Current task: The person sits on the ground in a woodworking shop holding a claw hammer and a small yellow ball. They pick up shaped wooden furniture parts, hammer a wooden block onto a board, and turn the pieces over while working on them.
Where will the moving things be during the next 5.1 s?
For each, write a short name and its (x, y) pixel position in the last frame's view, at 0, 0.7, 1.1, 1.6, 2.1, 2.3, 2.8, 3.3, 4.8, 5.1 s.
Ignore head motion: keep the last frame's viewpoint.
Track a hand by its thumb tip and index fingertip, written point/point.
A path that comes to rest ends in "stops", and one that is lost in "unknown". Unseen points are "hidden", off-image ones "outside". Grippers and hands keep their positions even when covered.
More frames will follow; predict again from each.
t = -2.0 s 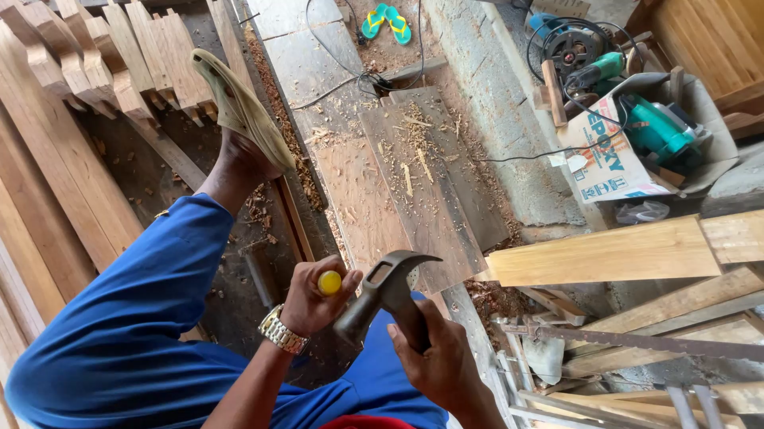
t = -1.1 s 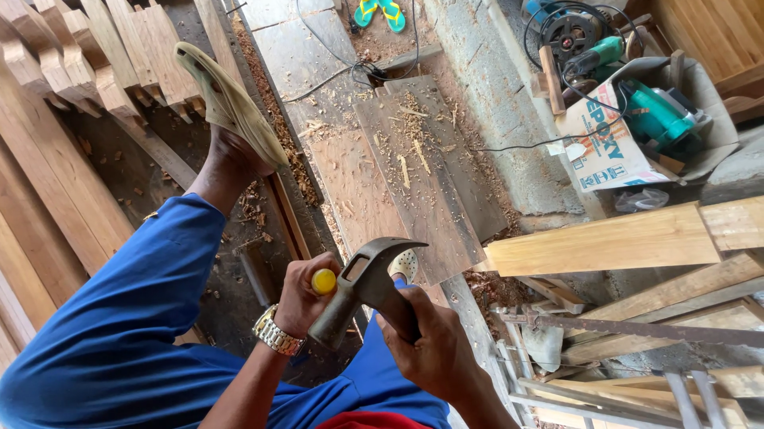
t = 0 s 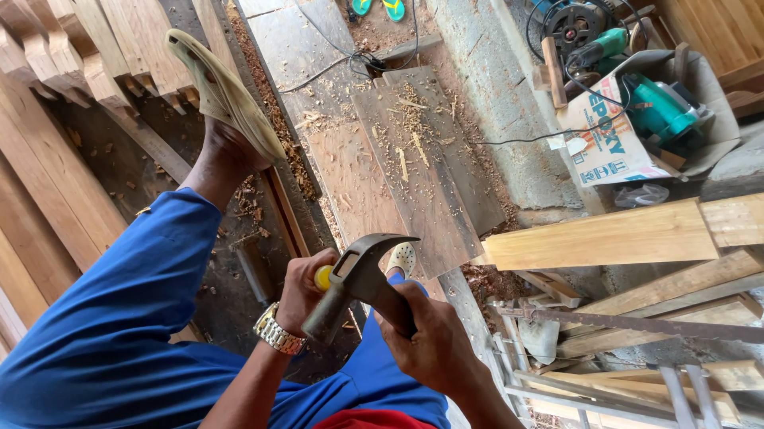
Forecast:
claw hammer: (366, 284) (376, 280) (376, 280) (354, 280) (337, 303) (333, 288) (336, 289) (371, 284) (360, 287) (335, 295)
narrow chisel with yellow handle: (323, 278) (329, 266) (329, 271) hidden hidden hidden (296, 267) (313, 279) stops
left hand: (358, 284)/(334, 278) (358, 269)/(338, 266) (360, 277)/(340, 272) (353, 284)/(347, 278) (339, 284)/(332, 284) (335, 292)/(330, 283) (332, 256)/(323, 264) (341, 273)/(326, 281) (348, 293)/(332, 284) (349, 291)/(336, 294)
right hand: (380, 318)/(390, 296) (386, 316)/(397, 292) (385, 315)/(397, 293) (381, 323)/(390, 301) (370, 331)/(379, 308) (368, 327)/(377, 306) (372, 326)/(380, 309) (391, 325)/(401, 297) (385, 326)/(394, 298) (373, 333)/(377, 307)

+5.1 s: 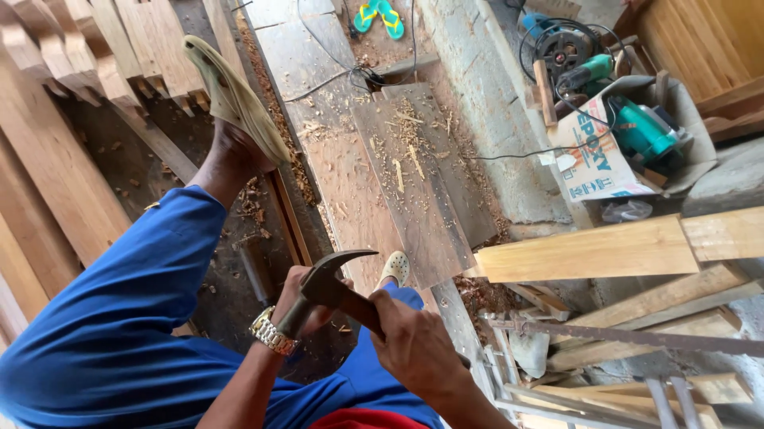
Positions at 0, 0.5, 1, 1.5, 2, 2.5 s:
claw hammer: (335, 292) (339, 292) (366, 297) (361, 280) (386, 295) (391, 312)
narrow chisel with yellow handle: (313, 278) (309, 272) (319, 287) (291, 231) (276, 188) (271, 189)
left hand: (348, 290)/(335, 293) (340, 279)/(330, 278) (341, 285)/(329, 277) (302, 230)/(307, 237) (287, 182)/(293, 194) (274, 179)/(285, 195)
right hand: (372, 329)/(376, 303) (375, 332)/(381, 315) (379, 333)/(390, 309) (376, 321)/(386, 303) (394, 331)/(405, 313) (395, 348)/(408, 332)

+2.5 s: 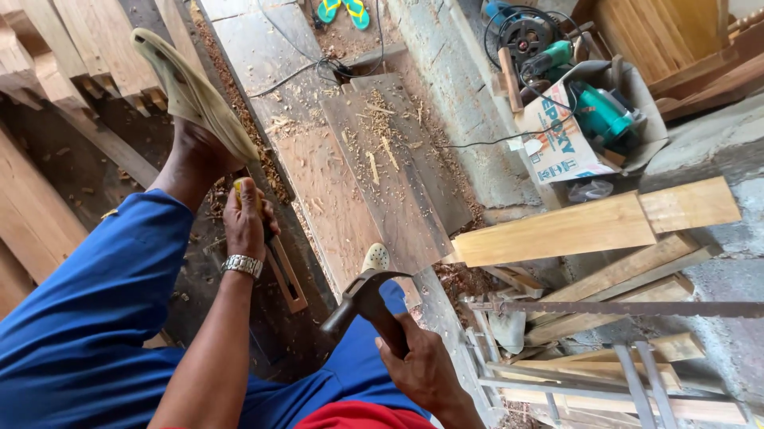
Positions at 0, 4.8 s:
left hand: (244, 181)/(257, 196) outside

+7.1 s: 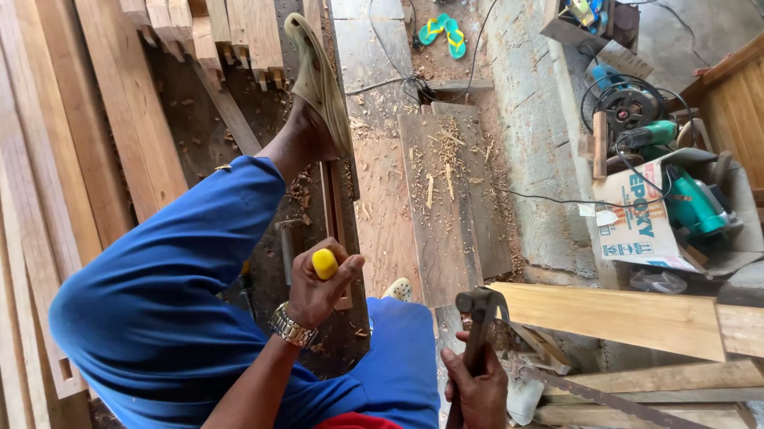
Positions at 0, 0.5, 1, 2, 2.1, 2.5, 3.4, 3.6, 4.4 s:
claw hammer: (479, 328) (462, 309) (454, 304) (360, 295) (361, 294) (364, 303) (408, 289) (422, 290) (349, 272)
wide chisel with yellow handle: (323, 263) (329, 267) (334, 271) hidden hidden hidden (347, 275) (326, 273) hidden
left hand: (361, 261)/(348, 269) (363, 262)/(351, 276) (370, 262)/(354, 276) (375, 294)/(363, 289) (373, 296)/(367, 288) (376, 296)/(366, 291) (376, 277)/(358, 284) (363, 261)/(352, 276) (358, 282)/(351, 282)
right hand: (444, 352)/(457, 335) (428, 340)/(441, 319) (419, 340)/(437, 315) (399, 333)/(405, 297) (405, 331)/(407, 296) (403, 340)/(411, 313) (422, 326)/(430, 298) (423, 323)/(438, 294) (387, 308)/(382, 263)

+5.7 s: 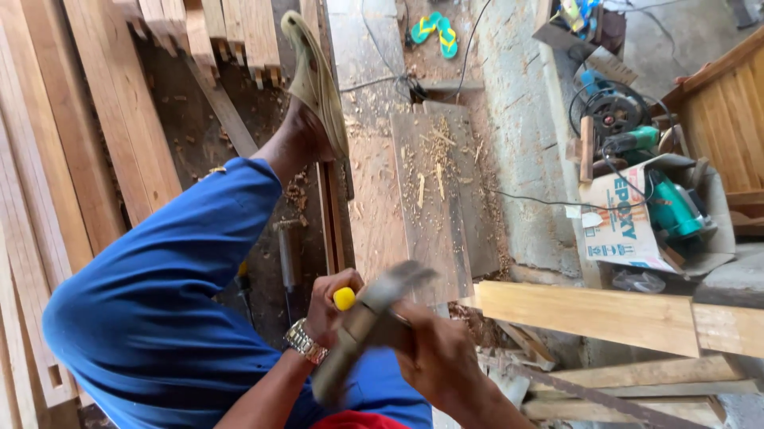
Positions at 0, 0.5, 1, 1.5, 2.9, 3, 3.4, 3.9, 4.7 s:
claw hammer: (376, 324) (358, 296) (424, 303) (410, 311) (368, 299) (381, 304) (409, 302) (404, 299) (394, 266)
wide chisel with yellow handle: (344, 298) (330, 280) (328, 265) (334, 277) (321, 251) (320, 246) (348, 261) (348, 271) (346, 252)
left hand: (364, 301)/(355, 295) (371, 282)/(366, 276) (362, 265)/(351, 261) (367, 267)/(354, 278) (356, 255)/(350, 264) (351, 243)/(342, 253) (383, 265)/(361, 263) (377, 252)/(360, 265) (367, 253)/(360, 255)
right hand: (395, 337)/(396, 300) (396, 337)/(395, 295) (420, 340)/(440, 307) (412, 344)/(429, 313) (397, 342)/(402, 291) (405, 341)/(414, 298) (418, 336)/(431, 305) (419, 331)/(435, 299) (408, 309)/(428, 268)

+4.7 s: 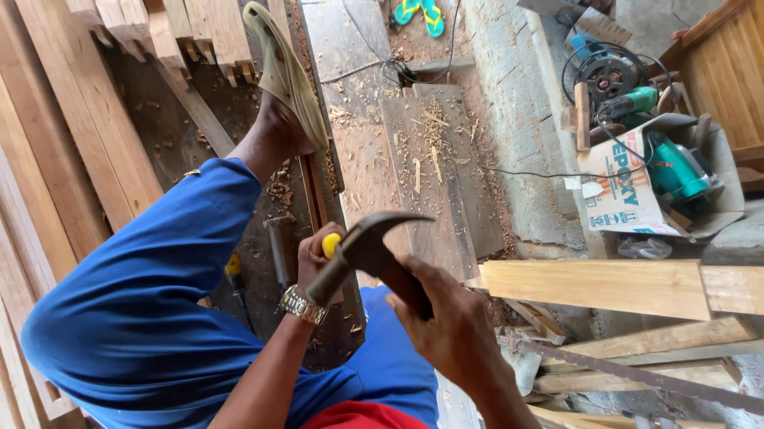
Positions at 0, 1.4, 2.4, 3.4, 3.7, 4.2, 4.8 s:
claw hammer: (372, 256) (383, 208) (354, 186) (434, 259) (437, 291) (392, 304) (367, 301)
wide chisel with yellow handle: (332, 245) (330, 235) (335, 224) (293, 273) (305, 285) (305, 289) (307, 295)
left hand: (353, 245)/(348, 247) (360, 224)/(351, 230) (359, 217)/(350, 225) (328, 262)/(317, 263) (342, 277)/(332, 285) (344, 278)/(336, 287) (340, 286)/(330, 294)
right hand: (391, 299)/(407, 255) (403, 260)/(410, 205) (391, 216)/(374, 179) (425, 300)/(448, 280) (422, 324)/(448, 306) (396, 338)/(416, 314) (384, 341)/(395, 309)

